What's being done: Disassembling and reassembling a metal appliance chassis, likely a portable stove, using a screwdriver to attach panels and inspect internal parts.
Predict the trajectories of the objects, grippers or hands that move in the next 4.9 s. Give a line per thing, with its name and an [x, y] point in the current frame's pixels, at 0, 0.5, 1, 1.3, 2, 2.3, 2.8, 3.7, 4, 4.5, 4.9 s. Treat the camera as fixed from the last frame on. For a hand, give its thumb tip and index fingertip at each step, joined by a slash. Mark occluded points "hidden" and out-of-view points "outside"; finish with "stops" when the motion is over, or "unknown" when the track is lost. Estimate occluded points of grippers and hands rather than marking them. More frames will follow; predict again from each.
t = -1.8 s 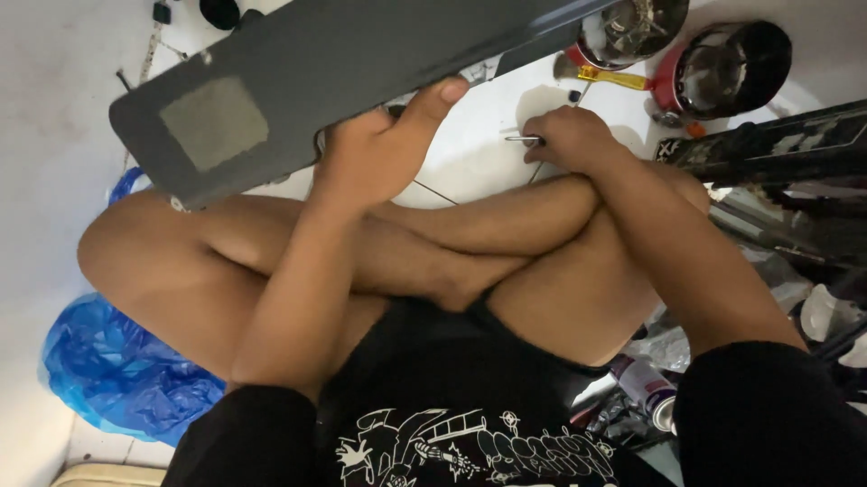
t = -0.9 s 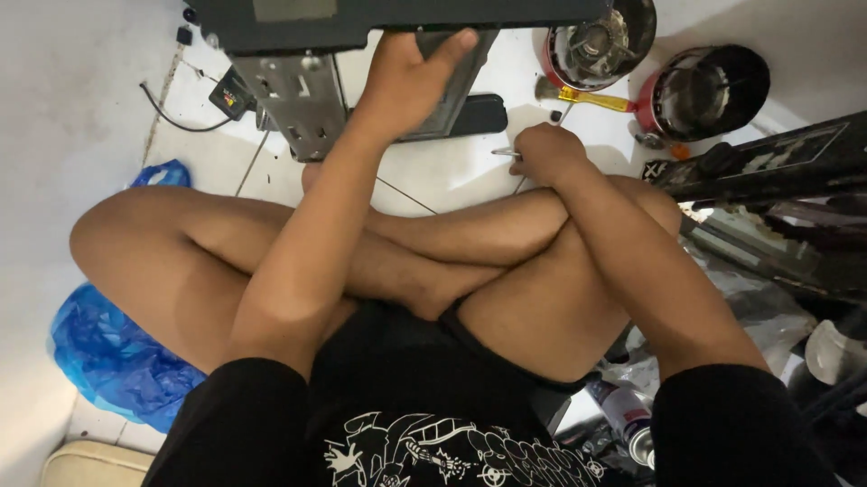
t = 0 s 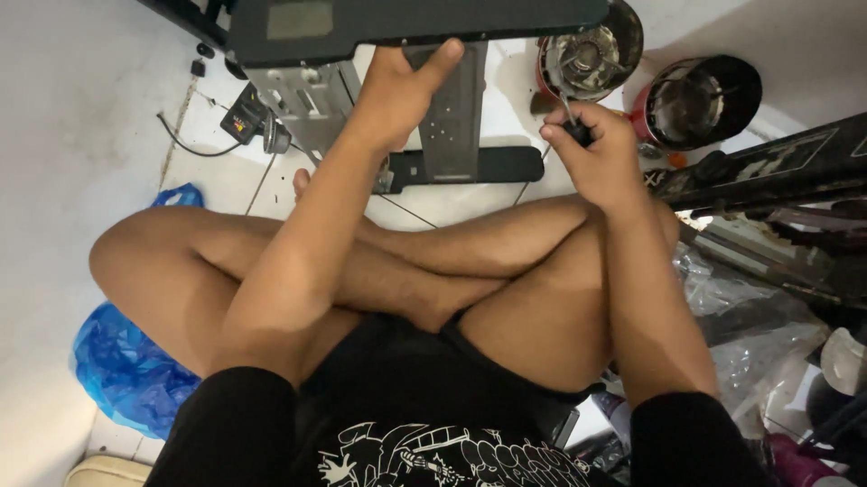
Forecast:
black and gray metal stove chassis: [386, 70] [392, 83] [403, 85] [405, 89] [406, 92] [404, 91] [403, 94] [401, 94] [400, 96] [410, 102] [420, 109]
black-handled screwdriver: [576, 127] [557, 108] [529, 117] [530, 120] [530, 127] [527, 125] [531, 125] [527, 133] stops
left hand: [452, 51]/[447, 32] [459, 64]/[462, 57] [473, 93]/[473, 72] [476, 96]/[472, 82] [478, 103]/[476, 85] [479, 103]/[474, 83] [476, 104]/[476, 88] [473, 104]/[470, 87] [473, 104]/[472, 92] [474, 118]/[470, 104] [481, 132]/[481, 137]
right hand: [546, 132]/[551, 119] [525, 102]/[531, 92] [500, 95]/[508, 85] [500, 99]/[507, 92] [501, 97]/[507, 94] [501, 99]/[509, 90] [508, 95]/[514, 83] [504, 102]/[509, 94] [506, 102]/[514, 96] [509, 111]/[523, 111] [508, 107]/[519, 110]

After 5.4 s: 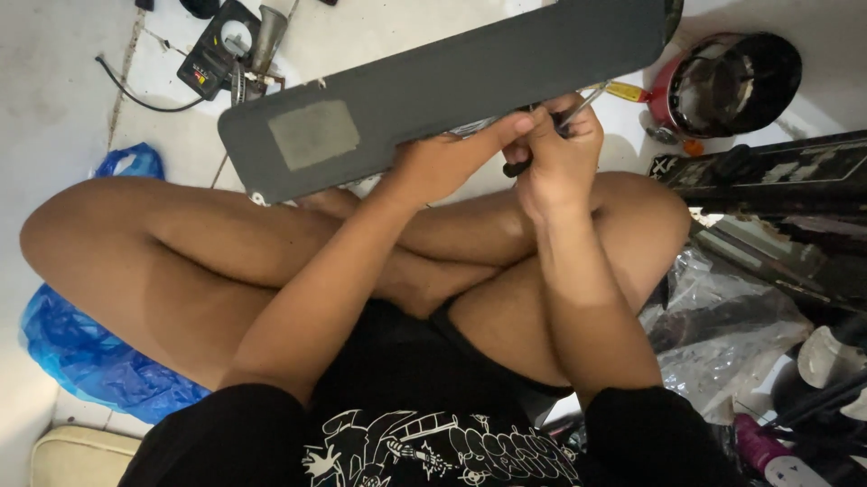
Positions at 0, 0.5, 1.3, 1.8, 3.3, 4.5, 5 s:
black and gray metal stove chassis: [433, 101] [440, 99] [424, 83] [419, 83] [422, 94] [386, 86] [345, 91]
black-handled screwdriver: [555, 126] [565, 129] [540, 131] [533, 125] [533, 153] [501, 163] [460, 161]
left hand: [518, 123]/[519, 121] [523, 122]/[522, 121] [501, 96]/[493, 86] [495, 97]/[484, 90] [494, 103]/[487, 94] [478, 78]/[445, 109] [414, 96]/[396, 88]
right hand: [533, 102]/[543, 118] [539, 112]/[537, 132] [529, 125]/[534, 100] [537, 122]/[530, 100] [518, 165]/[523, 127] [488, 168]/[491, 146] [460, 179]/[467, 143]

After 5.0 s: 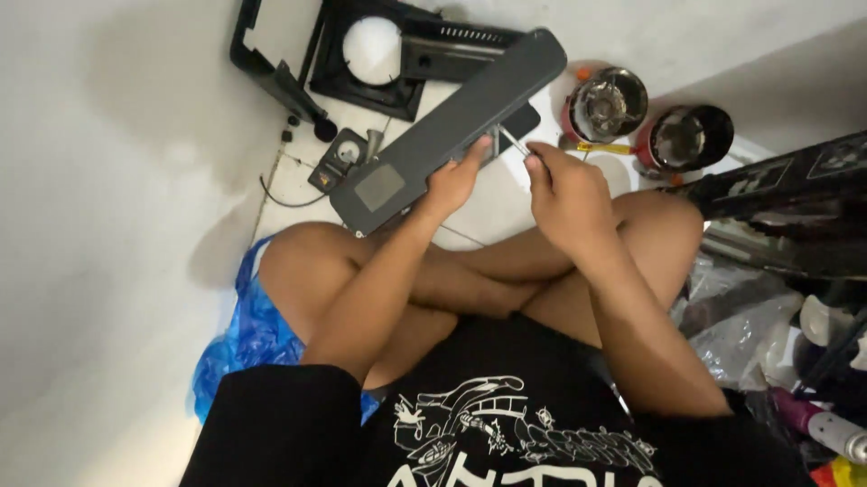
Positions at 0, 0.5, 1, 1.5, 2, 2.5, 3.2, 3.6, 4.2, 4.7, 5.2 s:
black and gray metal stove chassis: [450, 135] [429, 115] [425, 118] [421, 118] [428, 117] [425, 122] [424, 117] [417, 118] [420, 115] stops
black-handled screwdriver: [528, 154] [504, 127] [503, 132] [499, 132] [502, 132] [504, 126] [496, 120] [494, 122] [498, 120] [498, 114] [489, 119]
left hand: [495, 130]/[480, 134] [461, 117]/[457, 108] [459, 117]/[456, 108] [458, 116]/[454, 107] [460, 117]/[459, 106] [459, 109]/[454, 112] [456, 116]/[452, 107] [462, 102]/[438, 102] [467, 90]/[443, 106] [461, 103]/[448, 102] [454, 112]/[453, 107]
right hand: [529, 163]/[532, 146] [505, 139]/[511, 131] [496, 145]/[512, 125] [490, 146]/[512, 124] [493, 146]/[513, 125] [490, 127]/[510, 120] [491, 124]/[489, 113] [487, 127]/[483, 112] [488, 130]/[491, 114] [492, 119]/[487, 111] [490, 118]/[477, 118]

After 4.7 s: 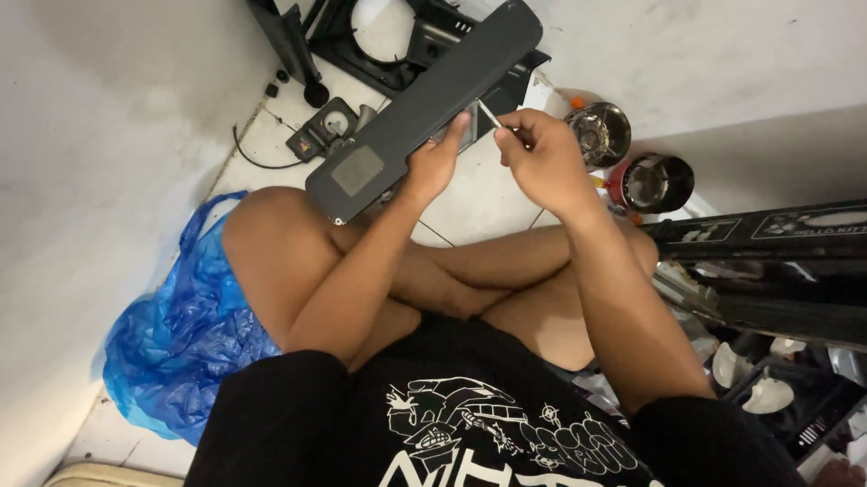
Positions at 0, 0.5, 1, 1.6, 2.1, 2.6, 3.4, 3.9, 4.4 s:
black and gray metal stove chassis: [427, 115] [422, 114] [431, 115] [472, 159] [501, 180] [508, 193] [527, 202] [521, 208] [499, 219]
black-handled screwdriver: [507, 131] [496, 135] [568, 211] [569, 214] [609, 224] [643, 227] [600, 237] [567, 248] [539, 265]
left hand: [468, 115]/[452, 113] [458, 123]/[454, 119] [470, 125]/[447, 142] [479, 150]/[470, 159] [462, 174]/[492, 166] [482, 185]/[516, 171] [507, 191]/[526, 182] [510, 204]/[518, 219] [524, 238]/[526, 248]
right hand: [502, 134]/[496, 127] [498, 133]/[483, 132] [552, 214]/[556, 213] [556, 209]/[561, 212] [593, 222]/[593, 222] [635, 220]/[627, 218] [593, 236]/[583, 238] [582, 229]/[566, 227] [555, 239]/[541, 239]

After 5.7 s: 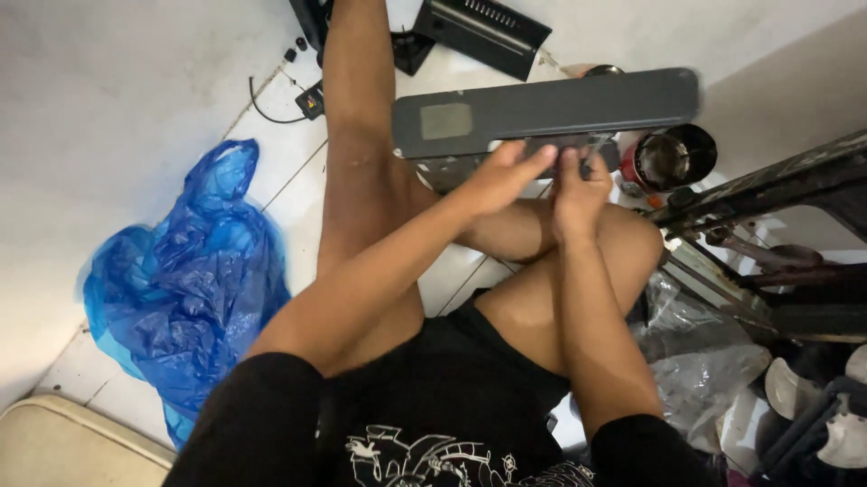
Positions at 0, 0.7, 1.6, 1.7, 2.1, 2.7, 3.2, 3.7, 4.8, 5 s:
black and gray metal stove chassis: [535, 122] [542, 53] [510, 8] [509, 8] [508, 22] [504, 40] [487, 42] [502, 33] stops
black-handled screwdriver: [585, 166] [601, 86] [548, 59] [542, 62] [534, 72] [523, 86] [511, 92] [510, 96] [571, 67] [576, 69]
left hand: [569, 148]/[555, 152] [554, 82]/[539, 105] [476, 52]/outside [479, 47]/outside [498, 49]/outside [486, 58]/outside [479, 57]/outside [494, 57]/outside [502, 50]/outside [495, 56]/outside
right hand: [574, 149]/[567, 156] [572, 75]/[574, 76] [525, 53]/[525, 52] [519, 58]/[519, 58] [516, 65]/[514, 56] [505, 82]/[509, 60] [497, 93]/[493, 89] [495, 97]/[488, 91] [559, 77]/[549, 39] [564, 77]/[555, 39]

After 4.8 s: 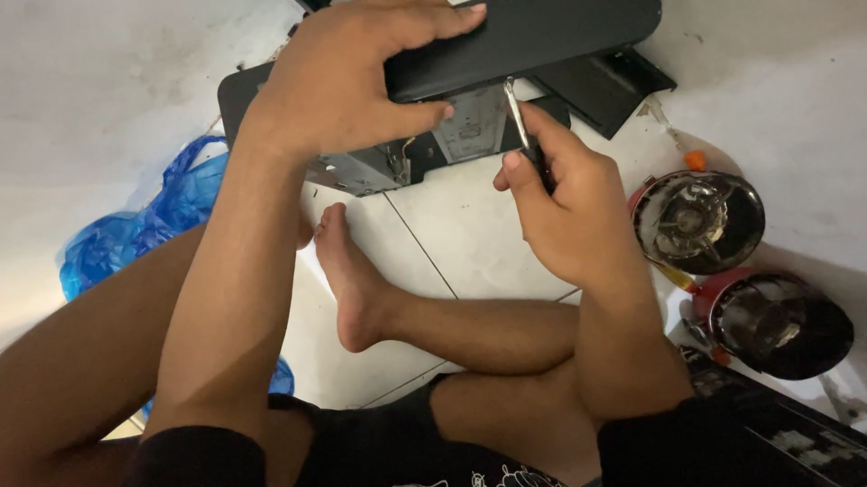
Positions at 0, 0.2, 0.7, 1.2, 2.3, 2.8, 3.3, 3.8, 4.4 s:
black and gray metal stove chassis: [440, 95] [437, 97] [438, 97] [446, 98] [419, 130] [461, 139] [463, 134] [474, 142] [475, 150]
black-handled screwdriver: [532, 149] [537, 155] [536, 156] [539, 171] [620, 114] hidden hidden hidden hidden
left hand: [435, 113]/[473, 10] [428, 119]/[467, 15] [433, 117]/[472, 16] [440, 118]/[479, 20] [288, 118]/outside [330, 128]/[316, 62] [353, 152]/[342, 118] [385, 179]/[372, 140] [393, 198]/[370, 157]
right hand: [510, 162]/[507, 104] [512, 165]/[514, 106] [512, 162]/[521, 115] [550, 137]/[539, 124] [588, 127]/[622, 44] [589, 126]/[615, 56] [572, 151]/[583, 84] [578, 169]/[587, 85] [615, 194]/[602, 92]

